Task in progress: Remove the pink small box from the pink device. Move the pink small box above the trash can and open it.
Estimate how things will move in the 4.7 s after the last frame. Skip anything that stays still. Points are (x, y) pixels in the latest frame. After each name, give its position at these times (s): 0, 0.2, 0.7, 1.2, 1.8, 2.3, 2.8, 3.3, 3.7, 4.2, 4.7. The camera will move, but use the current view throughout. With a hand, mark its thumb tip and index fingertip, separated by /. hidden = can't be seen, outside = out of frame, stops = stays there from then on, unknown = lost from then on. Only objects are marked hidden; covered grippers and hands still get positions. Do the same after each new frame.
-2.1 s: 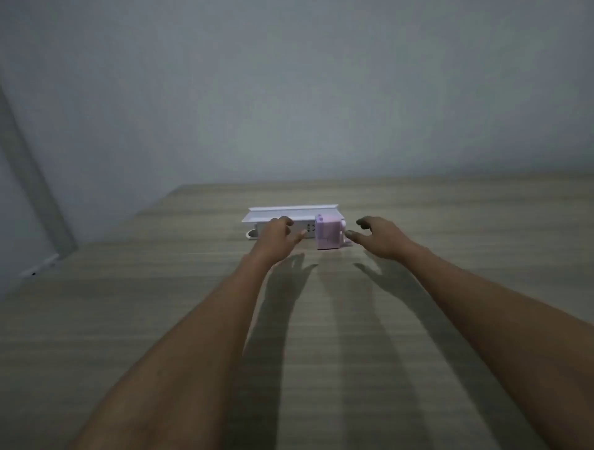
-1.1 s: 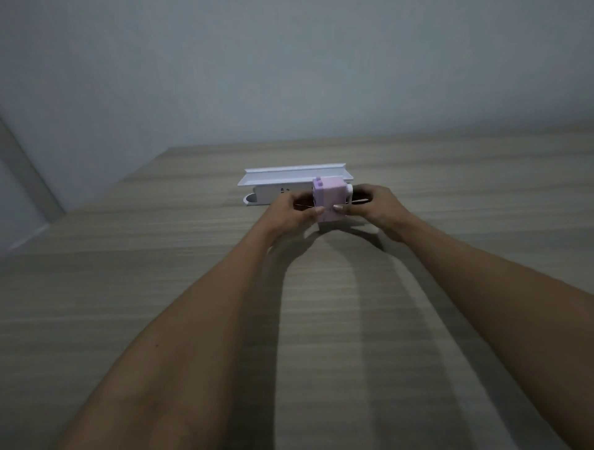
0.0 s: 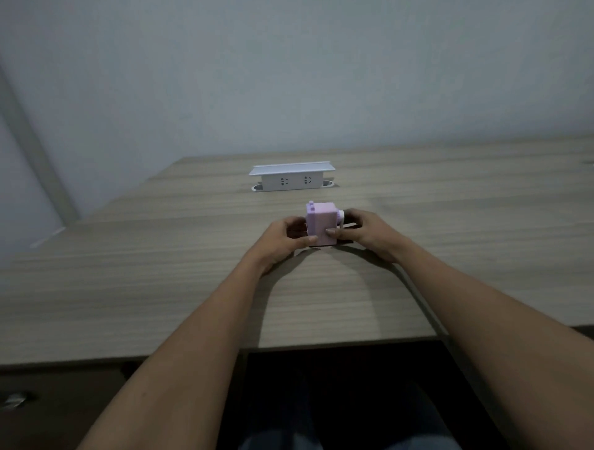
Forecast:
small translucent pink box: (319, 238) (319, 238) (313, 237) (271, 234) (356, 171) (547, 180) outside outside outside outside outside
left hand: (313, 241)/(311, 223) (314, 243)/(308, 224) (307, 246)/(299, 226) (264, 242)/(253, 224) (347, 183)/(333, 163) (530, 193)/(507, 171) outside outside outside outside outside
right hand: (330, 234)/(328, 220) (330, 234)/(328, 221) (329, 234)/(327, 222) (331, 233)/(333, 212) (382, 175)/(380, 164) (581, 189)/(563, 172) outside outside outside outside outside

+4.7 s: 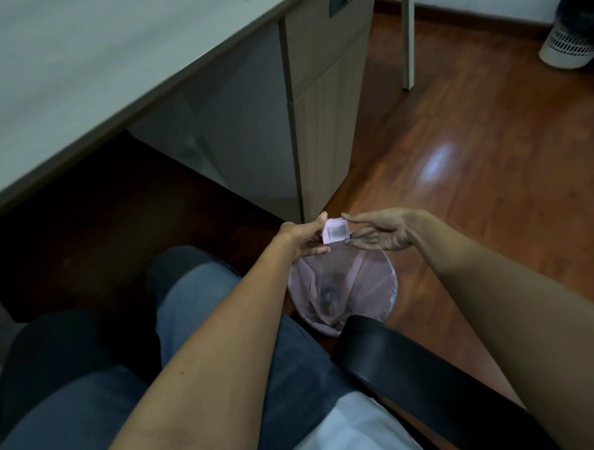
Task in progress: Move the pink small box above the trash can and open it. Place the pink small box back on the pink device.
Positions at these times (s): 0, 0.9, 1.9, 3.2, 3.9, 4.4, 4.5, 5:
small translucent pink box: (335, 231) (316, 104) outside outside outside outside outside outside
left hand: (332, 214)/(320, 230) (307, 132)/(297, 102) outside outside outside outside outside outside
right hand: (348, 222)/(344, 227) (342, 129)/(326, 96) outside outside outside outside outside outside

